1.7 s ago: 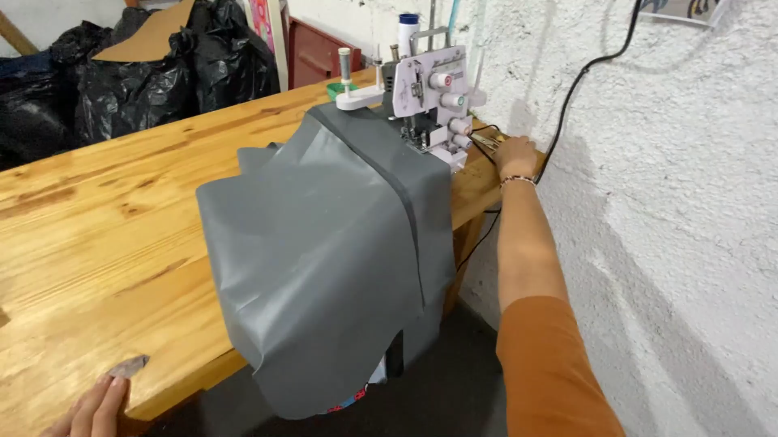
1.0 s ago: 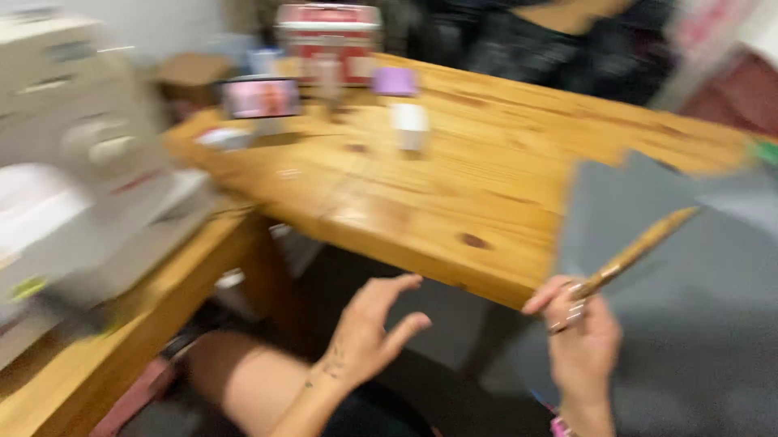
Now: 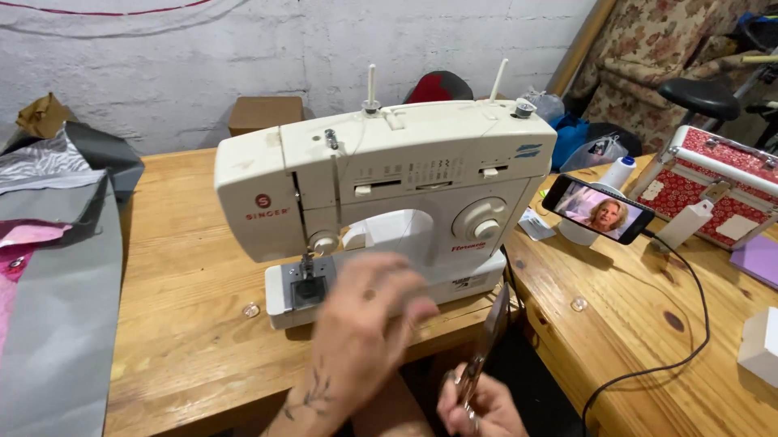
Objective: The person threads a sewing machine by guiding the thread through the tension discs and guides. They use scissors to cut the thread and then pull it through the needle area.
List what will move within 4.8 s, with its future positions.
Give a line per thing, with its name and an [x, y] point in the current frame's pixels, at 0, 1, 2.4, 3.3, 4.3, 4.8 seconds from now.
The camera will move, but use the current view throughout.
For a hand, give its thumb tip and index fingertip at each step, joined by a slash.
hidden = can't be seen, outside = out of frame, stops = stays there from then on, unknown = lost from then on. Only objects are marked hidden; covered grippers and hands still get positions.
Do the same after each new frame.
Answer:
metal scissors: [479, 358] [484, 247] [594, 300] [572, 307] stops
bobbin full of grey thread: [524, 108] [524, 108] [524, 108] [513, 108] [156, 350] [159, 332]
thin grey thread strand: hidden [406, 191] [314, 265] [288, 252] hidden hidden
left hand: [439, 315]/[425, 293] [398, 192]/[386, 183] [313, 261]/[290, 257] [281, 252]/[271, 251] [282, 335]/[255, 321] [258, 315]/[245, 306]
right hand: [450, 414]/[450, 409] [501, 300]/[474, 295] [610, 323]/[608, 324] [526, 117]/[513, 118] [191, 355]/[180, 342] [183, 326]/[177, 315]

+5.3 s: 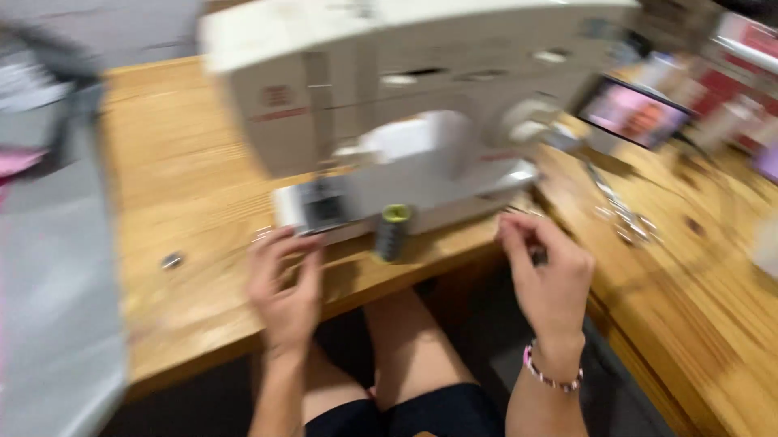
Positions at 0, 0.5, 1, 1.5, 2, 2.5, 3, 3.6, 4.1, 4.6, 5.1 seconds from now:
clear plastic bobbin: [603, 212] [596, 109] outside outside outside stops
thin grey thread strand: hidden hidden hidden hidden hidden [361, 125] outside outside outside outside outside
left hand: [313, 247]/[311, 243] [317, 246]/[310, 240] [322, 250]/[315, 245] [326, 249]/[321, 245] [321, 242]/[316, 239] [360, 137]/[343, 123] [428, 2]/outside [455, 1]/outside [448, 29]/[458, 14] [442, 41]/[459, 17] [452, 32]/[465, 15]
right hand: [500, 228]/[499, 226] [579, 203]/[589, 192] outside outside outside [383, 172]/[376, 99] outside outside outside outside outside

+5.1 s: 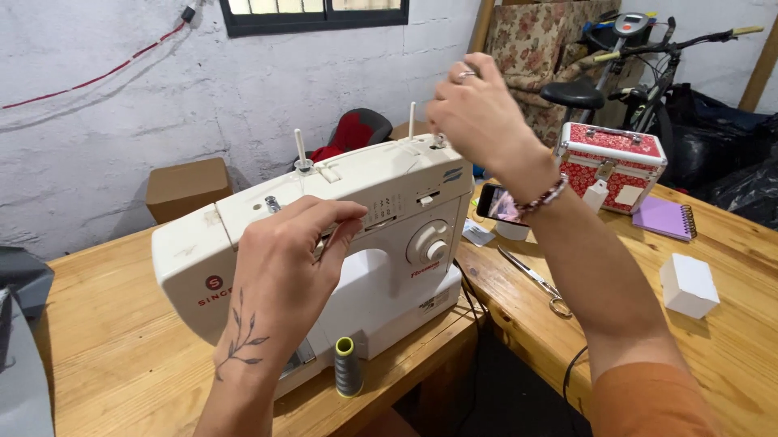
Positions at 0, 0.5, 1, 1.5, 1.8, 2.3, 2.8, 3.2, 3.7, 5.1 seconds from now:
left hand: [355, 226]/[361, 214] [354, 221]/[355, 206] [355, 220]/[355, 203] [352, 203]/[347, 186] [352, 202]/[346, 178] [354, 203]/[346, 180] [352, 202]/[345, 178] [357, 203]/[353, 180] [380, 216]/[376, 195] [368, 223]/[367, 212]
right hand: [438, 128]/[437, 126] [438, 128]/[437, 130] [454, 130]/[462, 137] [470, 168]/[471, 170] [467, 178]/[466, 179] [454, 165]/[454, 157] [427, 123]/[437, 130] [425, 130]/[434, 140] [455, 126]/[457, 136] [410, 170]/[409, 161]

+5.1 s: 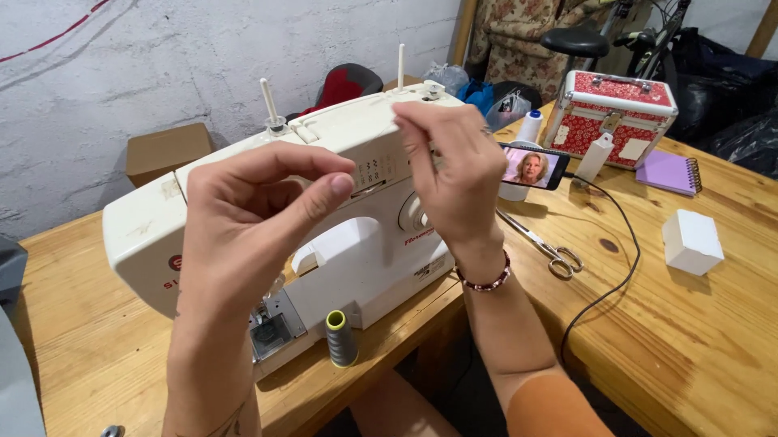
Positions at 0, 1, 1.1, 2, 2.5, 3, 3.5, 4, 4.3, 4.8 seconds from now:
thin grey thread strand: [377, 140] [382, 131] [383, 132] [396, 140] [374, 188] [376, 191] [378, 191] [375, 198] [385, 216] [393, 156]
left hand: [353, 185]/[352, 172] [331, 179]/[332, 172] [332, 178]/[333, 172] [355, 198]/[355, 183] [367, 200]/[364, 184] [370, 204]/[366, 185] [370, 205]/[367, 186] [368, 214]/[366, 196] [374, 229]/[377, 213] [349, 222]/[354, 204]
right hand: [402, 121]/[400, 111] [475, 161]/[471, 159] [473, 163]/[470, 160] [445, 148]/[442, 143] [511, 188]/[527, 165] [486, 193]/[519, 171] [485, 193]/[520, 169] [471, 182]/[472, 176] [392, 150]/[421, 111] [445, 166]/[447, 159]

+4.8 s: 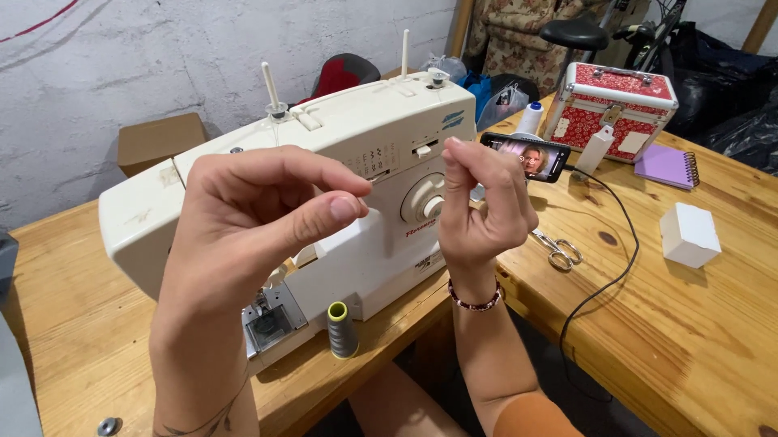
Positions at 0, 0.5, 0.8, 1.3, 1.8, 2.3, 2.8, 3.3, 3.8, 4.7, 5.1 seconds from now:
thin grey thread strand: [401, 141] [402, 135] [404, 137] [403, 137] [413, 136] [417, 142] [411, 136] [405, 131] [402, 126] [400, 123] [395, 120]
left hand: [358, 208]/[363, 190] [357, 206]/[364, 185] [367, 201]/[372, 190] [369, 199]/[372, 185] [392, 181]/[397, 171] [399, 191]/[404, 181] [390, 186]/[393, 178] [374, 182]/[379, 169] [363, 178]/[371, 167] [355, 171]/[363, 162] [341, 164]/[349, 153]
right hand: [452, 152]/[454, 145] [453, 158]/[454, 153] [454, 154]/[456, 147] [457, 152]/[458, 146] [452, 148]/[455, 145] [461, 152]/[463, 150] [476, 142]/[477, 136] [469, 105]/[473, 96] [454, 90]/[457, 81] [456, 87]/[458, 79] [467, 88]/[470, 79]

